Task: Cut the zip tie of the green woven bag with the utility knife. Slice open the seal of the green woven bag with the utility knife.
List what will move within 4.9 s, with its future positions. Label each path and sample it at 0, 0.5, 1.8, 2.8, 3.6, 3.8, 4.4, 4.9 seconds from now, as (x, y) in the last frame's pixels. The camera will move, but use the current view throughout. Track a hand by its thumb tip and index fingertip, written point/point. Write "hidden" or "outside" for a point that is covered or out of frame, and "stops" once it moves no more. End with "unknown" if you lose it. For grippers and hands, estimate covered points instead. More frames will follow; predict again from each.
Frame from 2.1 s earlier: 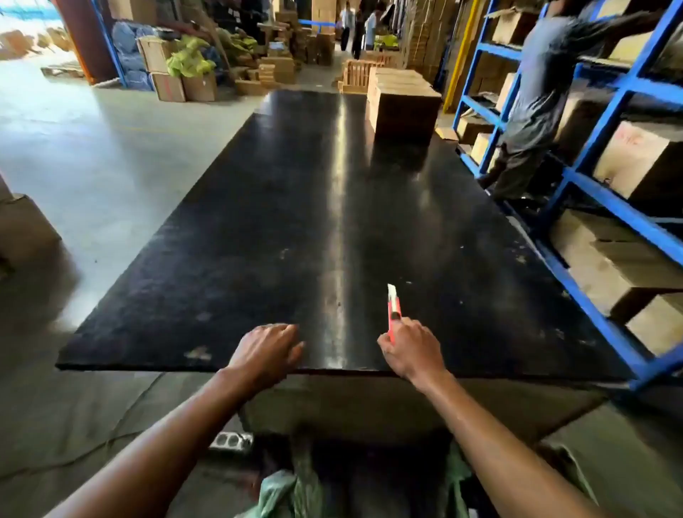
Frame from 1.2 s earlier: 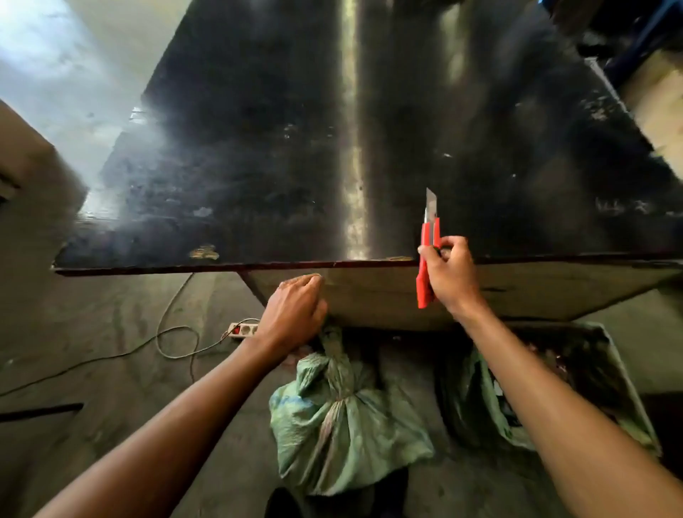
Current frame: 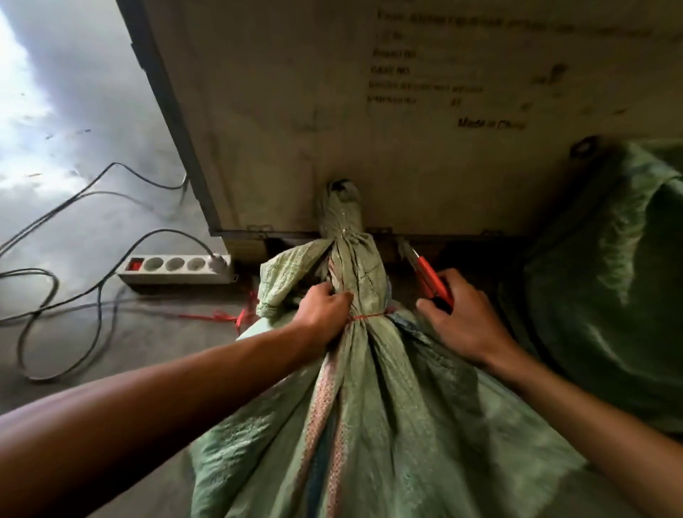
red utility knife: (435, 286) (413, 351) (400, 322) (435, 246) (382, 264) (380, 266) (366, 280) (364, 312)
green woven bag with blue and pink stripes: (357, 401) (335, 413) (328, 421) (349, 382) (335, 371) (333, 376) (328, 384) (322, 389)
red zip tie: (368, 316) (368, 316) (341, 303) hidden hidden hidden hidden hidden
left hand: (350, 291)/(355, 299) (323, 281)/(322, 296) (326, 290)/(323, 311) (346, 244)/(325, 265) (317, 191)/(317, 213) (314, 194)/(318, 213) (300, 200)/(304, 212) (285, 204)/(287, 225)
right hand: (414, 295)/(423, 289) (403, 360)/(401, 328) (404, 347)/(417, 312) (384, 262)/(408, 249) (361, 258)/(364, 284) (359, 256)/(363, 283) (347, 278)/(347, 292) (347, 310)/(349, 325)

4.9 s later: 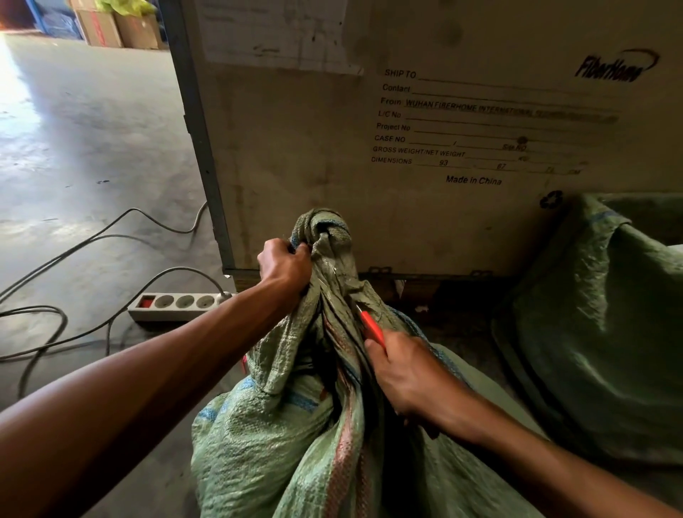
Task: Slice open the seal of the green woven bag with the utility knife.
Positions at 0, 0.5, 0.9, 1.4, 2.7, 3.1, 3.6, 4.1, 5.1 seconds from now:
red utility knife: (377, 333) (442, 261) (447, 245) (448, 252) (415, 285) (406, 291) (398, 299) (394, 320) (471, 248)
green woven bag with blue and pink stripes: (336, 411) (363, 394) (366, 393) (364, 393) (354, 399) (356, 399) (355, 404) (358, 409) (371, 394)
left hand: (302, 240)/(303, 259) (352, 228)/(345, 235) (372, 262)/(349, 239) (373, 237)/(331, 241) (359, 250)/(347, 260) (349, 256)/(343, 265) (350, 254)/(348, 262) (336, 257)/(336, 265) (373, 252)/(365, 228)
right hand: (362, 331)/(362, 346) (399, 262)/(419, 256) (398, 239)/(419, 246) (400, 244)/(426, 250) (391, 284)/(393, 290) (389, 295)/(395, 301) (388, 308)/(387, 300) (386, 334)/(387, 343) (430, 256)/(441, 237)

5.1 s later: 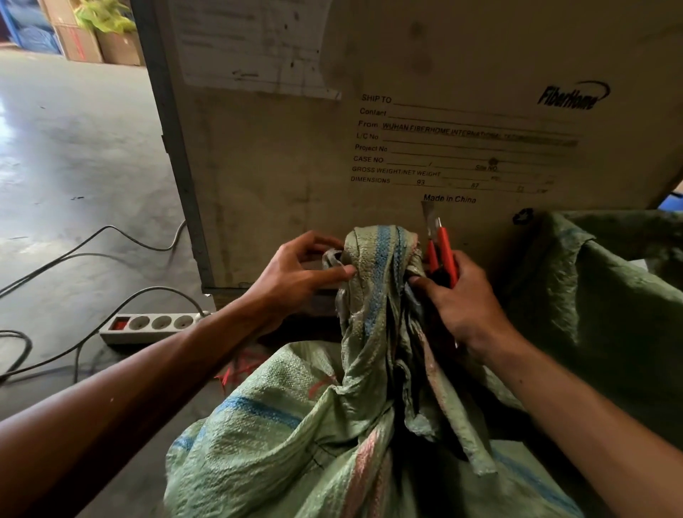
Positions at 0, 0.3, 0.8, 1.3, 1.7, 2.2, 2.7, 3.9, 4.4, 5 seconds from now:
red utility knife: (447, 266) (437, 258) (402, 294) (370, 318) (368, 320) (387, 338) (421, 276) (432, 261) (411, 293) (380, 317)
green woven bag with blue and pink stripes: (352, 417) (349, 415) (342, 421) (334, 426) (333, 424) (342, 425) (350, 421) (355, 420) (346, 422) (338, 429)
left hand: (353, 271)/(344, 248) (352, 265)/(322, 253) (327, 272)/(308, 273) (334, 266)/(312, 272) (331, 266)/(315, 268) (314, 263)/(303, 260) (366, 283)/(358, 259) (327, 251)/(343, 258) (324, 250)/(325, 244) (318, 253)/(323, 243)
right hand: (409, 274)/(419, 255) (397, 260)/(418, 255) (376, 291)/(389, 299) (352, 326)/(361, 334) (362, 337)/(366, 333) (372, 351)/(377, 358) (382, 288)/(399, 276) (386, 278)/(405, 254) (378, 289)/(384, 291) (356, 313)/(367, 338)

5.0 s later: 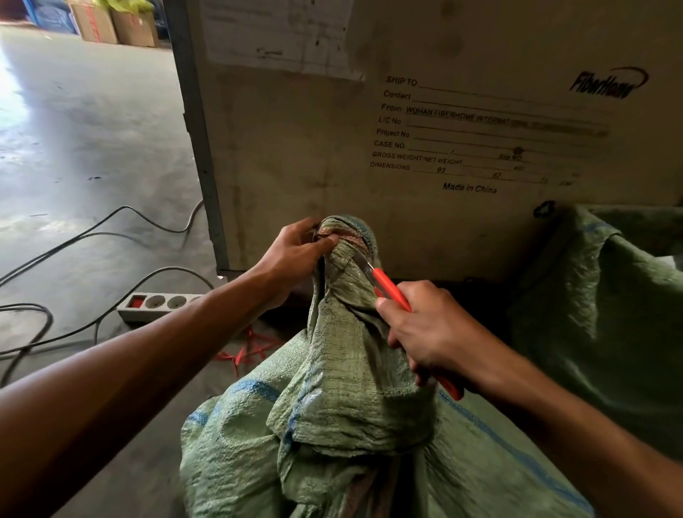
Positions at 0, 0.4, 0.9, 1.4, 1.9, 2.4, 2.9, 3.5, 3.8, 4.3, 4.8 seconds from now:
red utility knife: (399, 302) (391, 303) (415, 291) (430, 254) (432, 261) (444, 251) (456, 237) (452, 244) (457, 255) (416, 283) (409, 283)
green woven bag with blue and pink stripes: (352, 411) (352, 411) (355, 404) (363, 398) (364, 403) (367, 402) (368, 401) (363, 401) (362, 402) (361, 403) (363, 408)
left hand: (337, 238)/(341, 228) (336, 232)/(340, 229) (313, 212)/(317, 206) (356, 216)/(360, 211) (363, 280)/(376, 231) (372, 275)/(372, 226) (351, 275)/(364, 228) (364, 269)/(369, 229) (356, 237)/(347, 225) (352, 238)/(334, 234) (355, 235)/(335, 232)
right hand: (375, 297)/(386, 322) (378, 298)/(379, 307) (385, 294)/(401, 316) (379, 266)/(398, 260) (388, 281)/(395, 269) (392, 275)/(410, 249) (404, 252)/(420, 236) (402, 267)/(414, 246) (419, 245)/(425, 265) (393, 273)/(401, 298) (390, 285)/(395, 306)

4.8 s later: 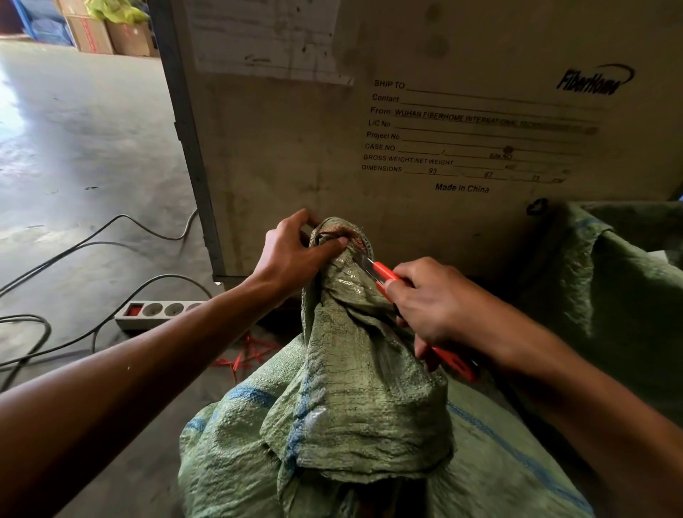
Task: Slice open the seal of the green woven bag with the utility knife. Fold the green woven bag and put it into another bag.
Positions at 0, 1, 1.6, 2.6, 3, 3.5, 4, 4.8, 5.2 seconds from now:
red utility knife: (396, 285) (447, 264) (438, 252) (465, 255) (630, 388) outside outside stops
green woven bag with blue and pink stripes: (357, 411) (358, 404) (368, 407) (374, 406) (426, 470) (432, 477) (438, 440) (387, 366) (385, 365)
left hand: (346, 238)/(327, 235) (327, 217)/(314, 218) (369, 279)/(371, 226) (362, 280)/(377, 231) (511, 330)/(505, 275) (571, 396)/(560, 346) (516, 303)/(486, 290) (365, 198)/(363, 225) (380, 211)/(384, 222)
right hand: (380, 287)/(386, 308) (404, 260)/(410, 273) (394, 279)/(403, 258) (426, 285)/(431, 264) (597, 372)/(591, 390) outside (574, 345)/(547, 369) (465, 202)/(458, 186) (424, 204)/(444, 250)

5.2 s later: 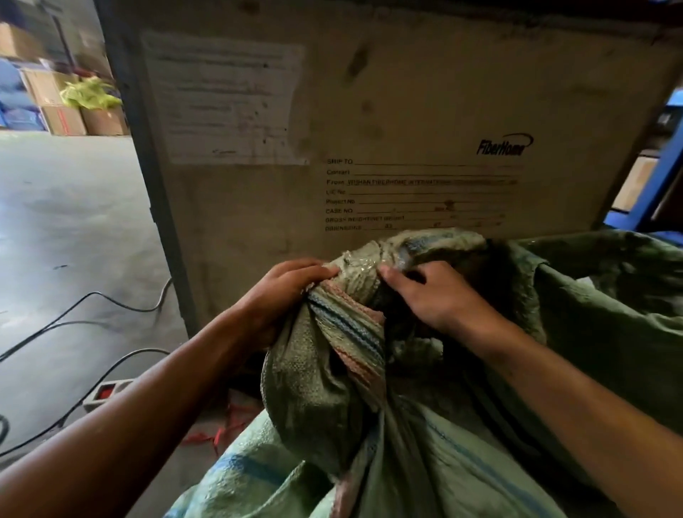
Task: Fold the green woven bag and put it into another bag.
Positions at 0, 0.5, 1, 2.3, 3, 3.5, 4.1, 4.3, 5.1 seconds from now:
green woven bag with blue and pink stripes: (357, 417) (370, 389) (347, 388) (373, 362) (376, 271) hidden hidden hidden hidden
left hand: (338, 273)/(344, 281) (374, 269)/(383, 296) (344, 229)/(342, 229) (370, 242)/(369, 249) (314, 158)/(319, 179) outside unknown
right hand: (374, 264)/(398, 301) (424, 230)/(411, 237) (352, 234)/(362, 235) (434, 177)/(411, 214) (485, 93)/(467, 101) unknown

